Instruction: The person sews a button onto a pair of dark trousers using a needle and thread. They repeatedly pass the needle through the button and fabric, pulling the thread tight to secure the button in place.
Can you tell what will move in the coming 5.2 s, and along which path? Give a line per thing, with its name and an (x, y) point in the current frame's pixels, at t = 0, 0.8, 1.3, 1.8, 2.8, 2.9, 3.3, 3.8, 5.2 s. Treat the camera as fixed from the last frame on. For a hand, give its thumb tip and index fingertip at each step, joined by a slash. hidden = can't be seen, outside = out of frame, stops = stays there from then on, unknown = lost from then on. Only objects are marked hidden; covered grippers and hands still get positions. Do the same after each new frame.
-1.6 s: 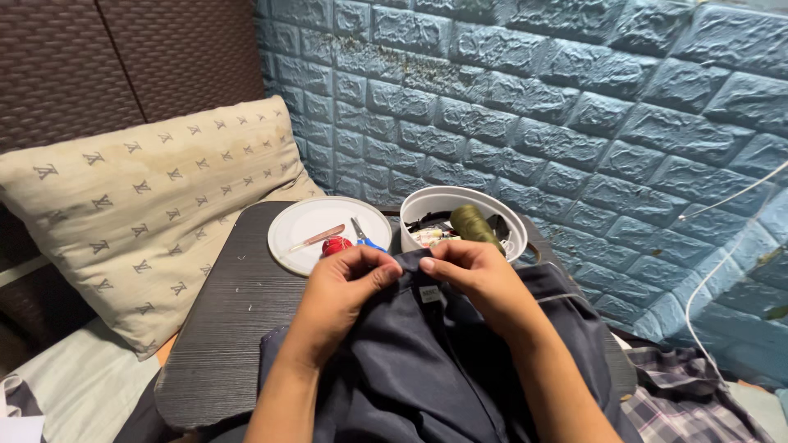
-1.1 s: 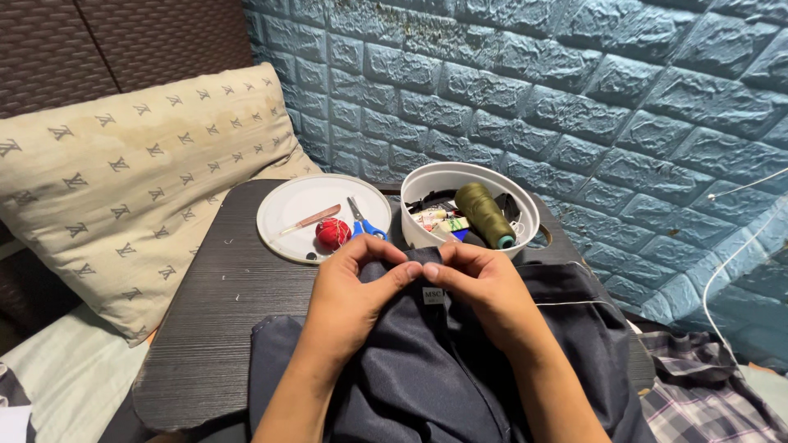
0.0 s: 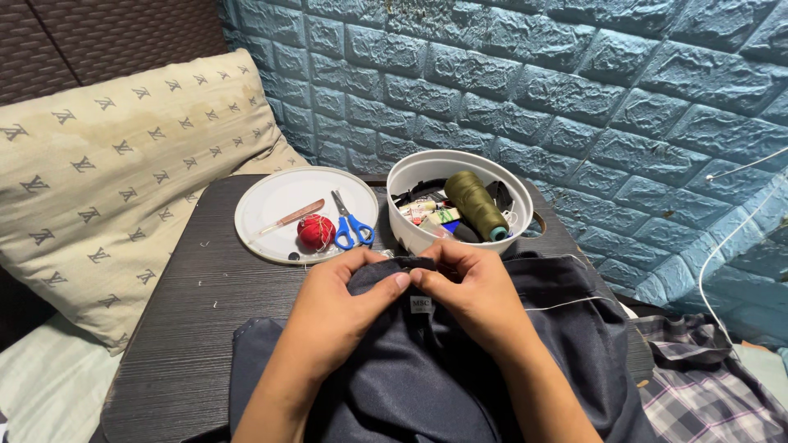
right hand: (416, 274)/(420, 277) (428, 270)/(419, 259) (429, 275)/(420, 265) (425, 275)/(416, 268) (420, 277)/(415, 276) (420, 276)/(414, 275) (420, 274)/(412, 275) (424, 269)/(416, 269) (427, 266)/(420, 258)

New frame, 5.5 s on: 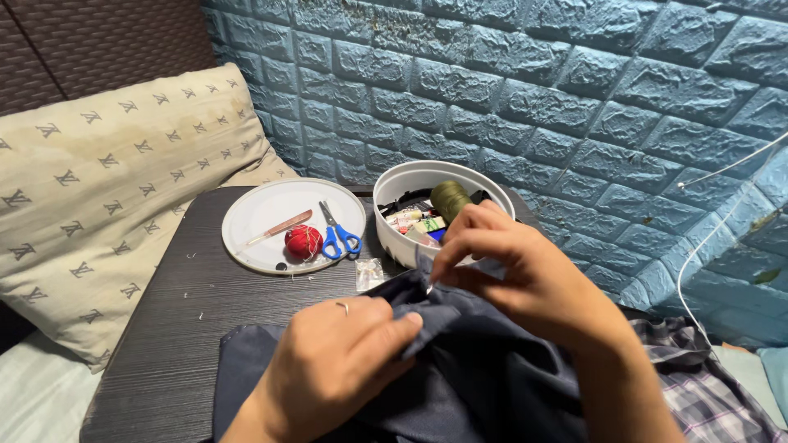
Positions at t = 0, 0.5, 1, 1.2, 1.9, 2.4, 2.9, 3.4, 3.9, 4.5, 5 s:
dark navy trousers: (456, 375) (474, 391) (474, 398) (458, 392) (433, 375) (427, 370) (432, 371) (431, 368) (425, 366) (429, 364) (428, 358)
sewing needle with white thread: (430, 289) (432, 300) (434, 312) (435, 317) (407, 276) (390, 251) (515, 217) (472, 237) (428, 259) (540, 212) (506, 239)
left hand: (409, 358)/(410, 325) (414, 392)/(435, 364) (424, 388)/(425, 350) (419, 349)/(419, 342) (401, 286)/(407, 294) (391, 250)/(393, 253) (366, 271)/(366, 276) (364, 271)/(364, 279) (359, 276)/(360, 282) stops
right hand: (446, 287)/(443, 280) (482, 338)/(473, 329) (467, 339)/(458, 327) (463, 332)/(458, 320) (435, 285)/(424, 277) (400, 265)/(392, 248) (535, 216)/(521, 213) (447, 271)/(438, 256) (432, 266)/(437, 260) (551, 208)/(555, 212) (504, 242)/(511, 221)

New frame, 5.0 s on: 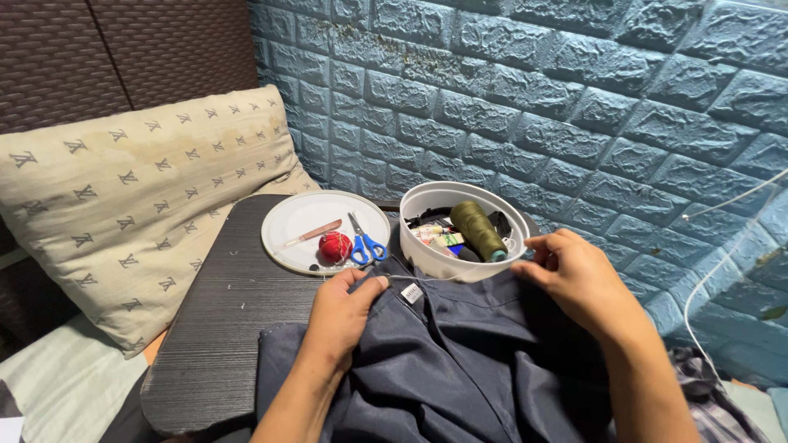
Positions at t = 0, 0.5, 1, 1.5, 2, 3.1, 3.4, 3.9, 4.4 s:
sewing needle with white thread: (522, 256) (407, 293) (397, 290) stops
right hand: (521, 259)/(528, 240) (422, 299)/(416, 283) (408, 304)/(402, 294) (411, 305)/(405, 293) (413, 305)/(404, 294) (403, 300)/(414, 291) stops

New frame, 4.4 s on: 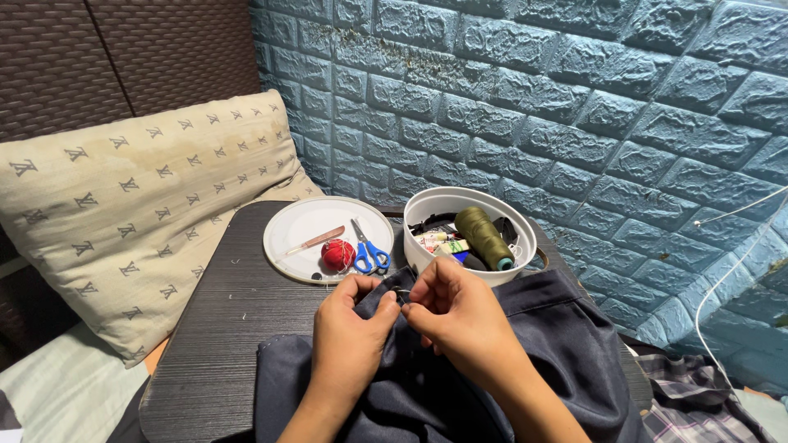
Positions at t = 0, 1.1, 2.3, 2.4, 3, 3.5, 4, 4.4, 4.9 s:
dark navy trousers: (440, 378) (446, 383) (450, 394) stops
sewing needle with white thread: (403, 303) (401, 284) (438, 279) (441, 279) (424, 280) (492, 230) (466, 233) (450, 252) (429, 277)
left hand: (393, 294)/(381, 292) (403, 305)/(398, 298) (402, 297)/(398, 290) (403, 297)/(400, 293) (403, 302)/(401, 296) stops
right hand: (405, 312)/(416, 302) (418, 281)/(411, 291) (528, 266)/(494, 251) (469, 284)/(450, 276) (429, 282)/(432, 288) (491, 225)/(499, 224) (496, 241)/(468, 231) (423, 309)/(418, 308) (434, 274)/(435, 280)

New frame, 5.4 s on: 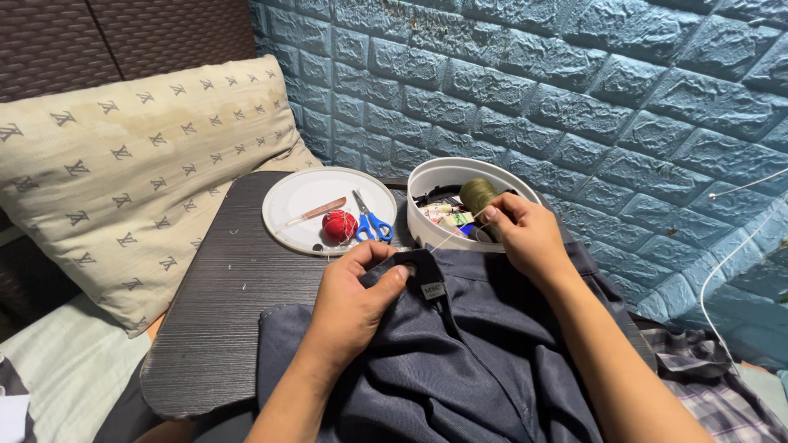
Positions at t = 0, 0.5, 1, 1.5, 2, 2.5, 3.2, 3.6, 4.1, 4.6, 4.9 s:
dark navy trousers: (451, 353) (451, 353) (452, 352) (450, 352) (449, 351) (448, 351) (448, 350) (448, 349) (469, 366) stops
sewing needle with white thread: (481, 214) (501, 206) (494, 203) (424, 241) hidden hidden hidden hidden (454, 289) (447, 295) (446, 292)
left hand: (407, 271)/(406, 266) (407, 272)/(409, 268) (405, 269)/(407, 264) (404, 269)/(405, 264) (404, 268)/(405, 263) (404, 268)/(405, 264) (403, 268)/(405, 264) (405, 279)/(399, 266) (440, 327)/(444, 307) stops
right hand: (487, 211)/(485, 213) (504, 208)/(505, 207) (502, 211)/(495, 201) (434, 239)/(427, 231) (429, 265)/(423, 260) (425, 266)/(421, 261) (428, 268)/(420, 262) (436, 270)/(426, 262) (475, 288)/(465, 275) (476, 293)/(456, 286) (476, 288)/(456, 286)

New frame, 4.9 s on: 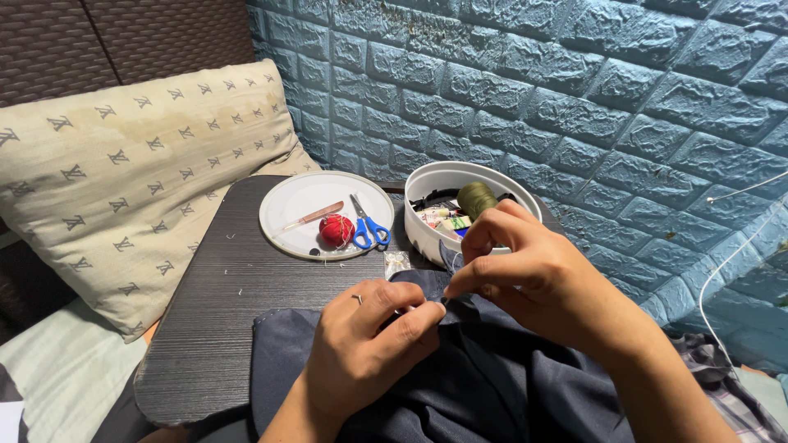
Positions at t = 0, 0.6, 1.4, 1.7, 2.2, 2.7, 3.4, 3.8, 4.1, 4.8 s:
dark navy trousers: (468, 375) (452, 365) (450, 355) (452, 356) (452, 353) (457, 344) (446, 349) stops
sewing needle with white thread: (443, 297) hidden hidden hidden (459, 222) (534, 176) (447, 244) (543, 207) (417, 246) (465, 247)
small dark button: hidden (425, 281) hidden hidden hidden hidden hidden (409, 254) stops
left hand: (437, 330)/(437, 308) (422, 285)/(421, 271) (405, 264)/(409, 264) (401, 256)/(408, 260) (385, 264)/(391, 269) (405, 241)/(391, 253) (400, 248)/(398, 254) stops
right hand: (473, 293)/(453, 291) (445, 281)/(444, 275) (433, 267)/(417, 237) (420, 269)/(410, 243) (477, 218)/(465, 215) (570, 192)/(541, 169) (453, 242)/(456, 241) (541, 212)/(547, 200) (422, 260)/(422, 240) (478, 254)/(476, 253)

